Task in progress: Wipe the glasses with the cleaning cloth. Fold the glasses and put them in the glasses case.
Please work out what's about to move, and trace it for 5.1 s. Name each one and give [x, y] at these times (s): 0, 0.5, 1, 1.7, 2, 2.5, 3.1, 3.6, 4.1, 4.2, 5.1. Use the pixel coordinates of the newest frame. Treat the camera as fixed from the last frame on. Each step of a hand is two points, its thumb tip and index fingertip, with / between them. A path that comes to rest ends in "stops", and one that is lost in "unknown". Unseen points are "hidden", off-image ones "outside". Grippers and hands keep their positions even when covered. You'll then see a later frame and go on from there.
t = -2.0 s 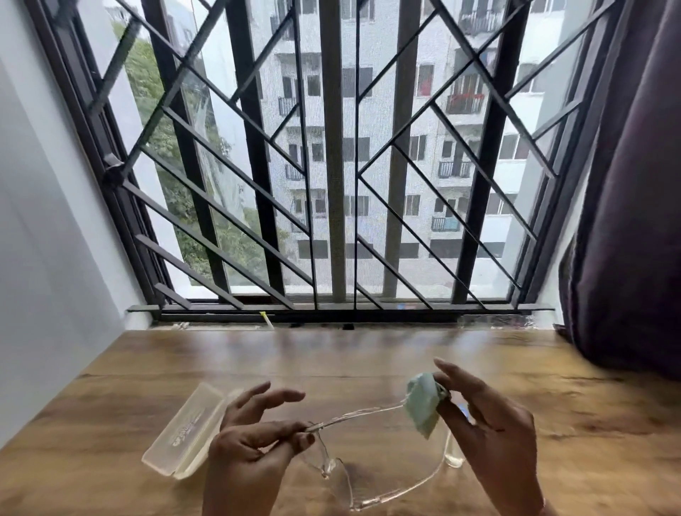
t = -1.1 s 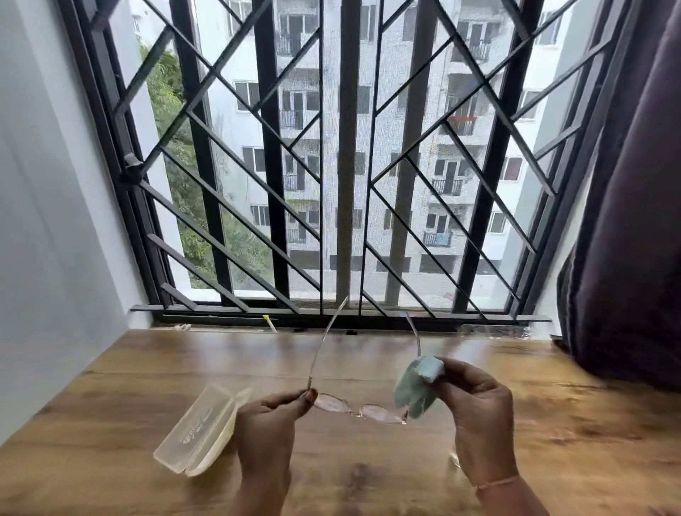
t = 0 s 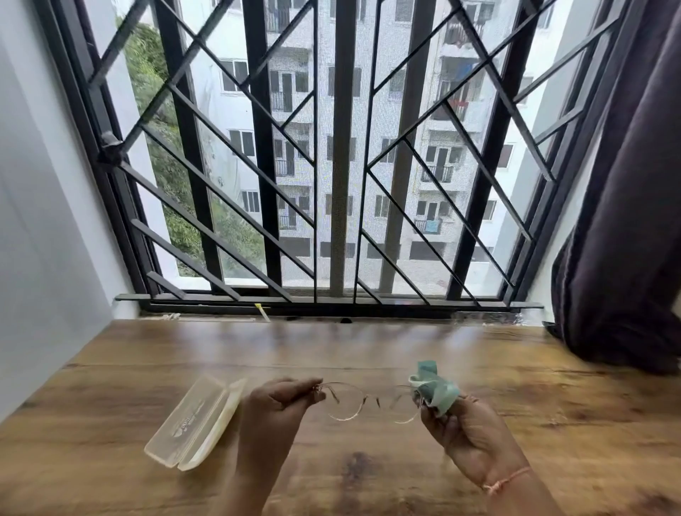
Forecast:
clear-framed glasses: [370, 402] [364, 384] [368, 395] [366, 399] [367, 400] [369, 400] [368, 394] [364, 390] [368, 397] [369, 397] [376, 394]
pale green cleaning cloth: [434, 388] [441, 428] [458, 452] [456, 451] [488, 474] stops
left hand: [322, 398]/[324, 379] [312, 401]/[313, 382] [315, 397]/[317, 378] [312, 397]/[314, 379] [312, 398]/[314, 381] [315, 396]/[316, 379] [315, 388]/[315, 371] [311, 385]/[312, 366] [317, 389]/[318, 366] [318, 390]/[318, 366] [392, 410]/[380, 375]
right hand: [427, 409]/[423, 395] [454, 435]/[439, 412] [474, 474]/[462, 470] [456, 511]/[463, 479] [456, 507]/[465, 476] [428, 434]/[435, 399] [419, 403]/[411, 383] [412, 398]/[408, 382] [414, 402]/[413, 383] [417, 405]/[415, 387] [393, 400]/[388, 396]

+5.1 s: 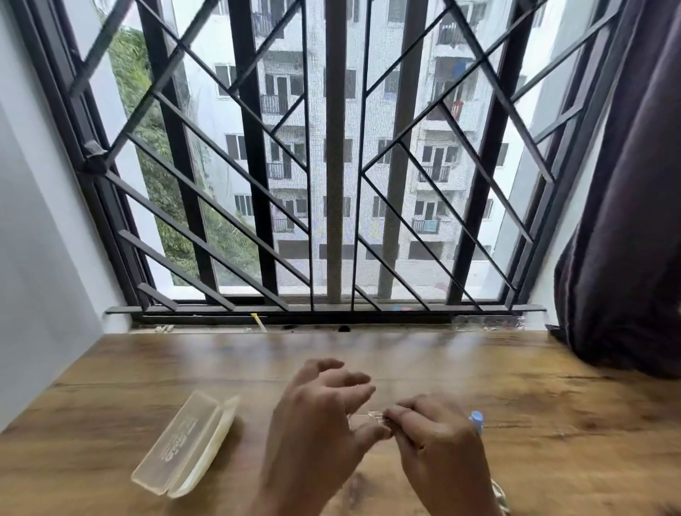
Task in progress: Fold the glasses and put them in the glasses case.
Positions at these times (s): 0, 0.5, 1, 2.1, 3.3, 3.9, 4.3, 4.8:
clear-framed glasses: [375, 417] [373, 420] [363, 405] [360, 400] [353, 409] [354, 411] [350, 411] [363, 414]
left hand: [392, 436]/[379, 396] [374, 443]/[369, 447] [319, 382]/[326, 382] [306, 390]/[305, 375] [301, 394]/[300, 383] [298, 391]/[300, 384] [294, 397]/[296, 387] [301, 415]/[298, 390]
right hand: [393, 421]/[388, 417] [381, 426]/[374, 434] [469, 368]/[456, 355] [410, 395]/[406, 386] [418, 404]/[416, 382] [420, 399]/[399, 382] [407, 413]/[408, 388] [416, 405]/[413, 396]

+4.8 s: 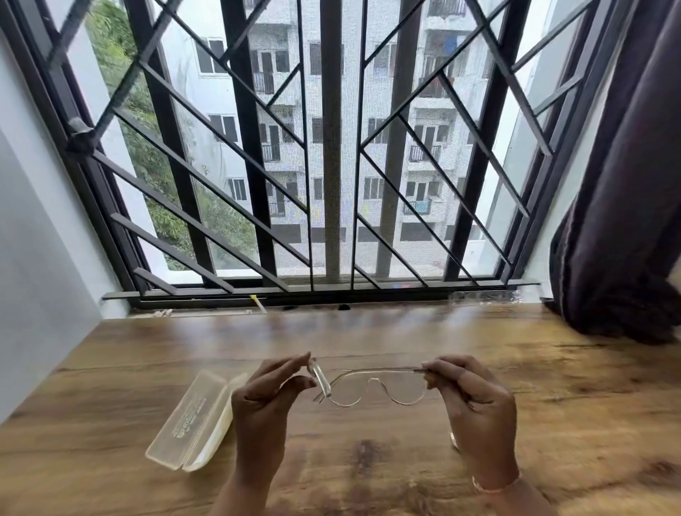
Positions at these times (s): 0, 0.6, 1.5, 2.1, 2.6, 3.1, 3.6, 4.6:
clear-framed glasses: [373, 384] [371, 384] [373, 387] [381, 390] [378, 380] [378, 345] [362, 353] [362, 375]
left hand: [313, 386]/[309, 363] [320, 357]/[322, 360] [335, 368]/[335, 365] [382, 395]/[372, 374] [368, 361]/[358, 368] [362, 316]/[360, 299] [366, 327]/[362, 307] [363, 372]/[362, 360]
right hand: [424, 374]/[422, 364] [422, 378]/[420, 371] [427, 381]/[424, 372] [419, 383]/[421, 372] [423, 371]/[415, 360] [427, 384]/[399, 365] [431, 372]/[407, 363] [424, 377]/[425, 348]

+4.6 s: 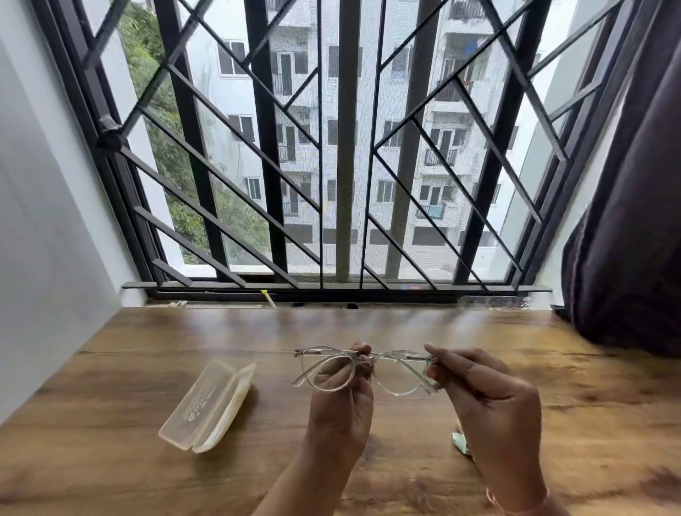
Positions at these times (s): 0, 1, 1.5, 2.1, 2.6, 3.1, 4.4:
clear-framed glasses: [366, 367] [382, 405] [381, 403] [380, 405] [380, 408] [387, 400] [392, 350]
translucent glasses case: [209, 406] [209, 406] [209, 406] [210, 403] [214, 403] [291, 330] [395, 338]
left hand: [367, 365]/[367, 353] [225, 415]/[226, 425] [167, 422]/[165, 433] [182, 416]/[165, 430] [181, 420]/[171, 425] [253, 318]/[242, 314] [350, 303]/[347, 291]
right hand: [426, 372]/[428, 343] [433, 401]/[434, 382] [429, 399]/[427, 378] [424, 397]/[426, 377] [424, 400]/[427, 380] [435, 391]/[439, 371] [436, 346]/[442, 330]

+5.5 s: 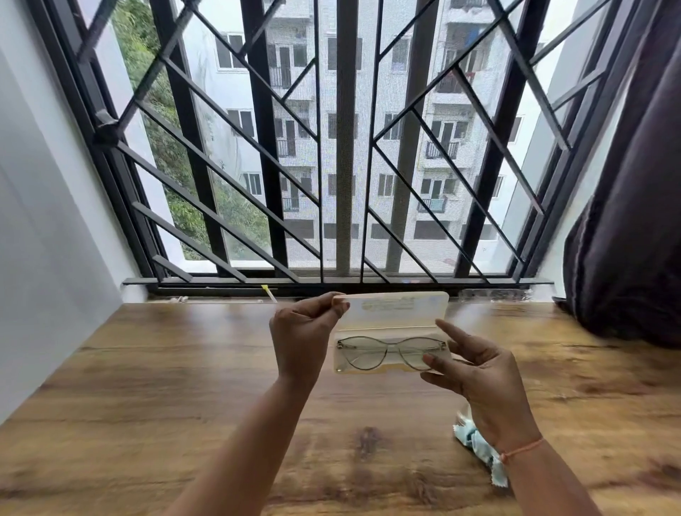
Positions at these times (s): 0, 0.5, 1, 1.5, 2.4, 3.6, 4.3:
clear-framed glasses: [392, 351] [393, 349] [392, 353] [388, 351] [389, 351] [382, 361] [372, 366]
translucent glasses case: [392, 333] [394, 333] [393, 337] [388, 333] [389, 336] [386, 344] [375, 352]
left hand: [345, 303]/[342, 290] [345, 305]/[342, 293] [344, 308]/[341, 295] [340, 304]/[339, 293] [341, 307]/[338, 296] [343, 314]/[339, 299] [332, 324]/[326, 311]
right hand: [426, 369]/[432, 323] [408, 376]/[428, 320] [407, 377]/[430, 328] [415, 385]/[430, 335] [412, 373]/[428, 336] [390, 367]/[390, 364] [421, 350]/[412, 338]

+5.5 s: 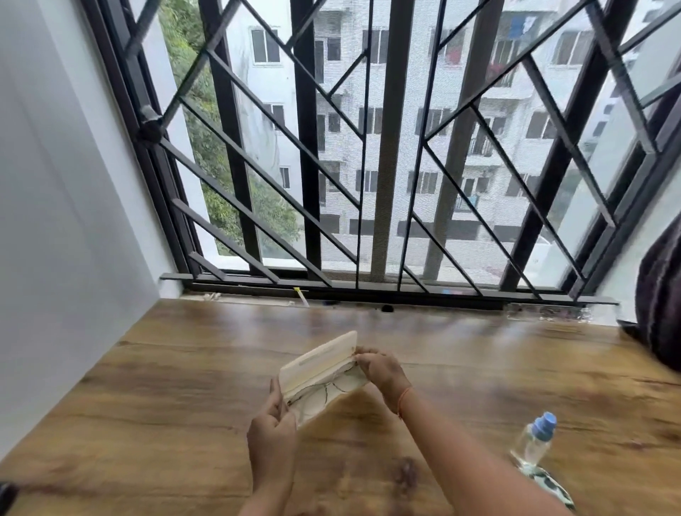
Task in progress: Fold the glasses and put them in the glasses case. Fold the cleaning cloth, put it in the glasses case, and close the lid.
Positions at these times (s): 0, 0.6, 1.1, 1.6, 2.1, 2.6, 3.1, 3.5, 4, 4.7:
clear-framed glasses: [326, 392] [278, 396] [273, 394] [272, 394] [271, 395] [271, 395] [271, 395] [271, 395] [271, 395] hidden
pale green cleaning cloth: [549, 486] [549, 486] [549, 486] [549, 486] [549, 486] [549, 486] [549, 486] [540, 499] [534, 485] [495, 281]
translucent glasses case: [321, 379] [270, 388] [264, 385] [261, 384] [257, 388] stops
right hand: [358, 363]/[341, 355] [304, 363]/[289, 362] [296, 358]/[280, 354] [298, 353]/[282, 342] [301, 355]/[286, 341] [322, 369]/[308, 352] [528, 470]/[519, 452] [564, 500]/[560, 492] [569, 492]/[576, 497] [581, 271]/[588, 256]

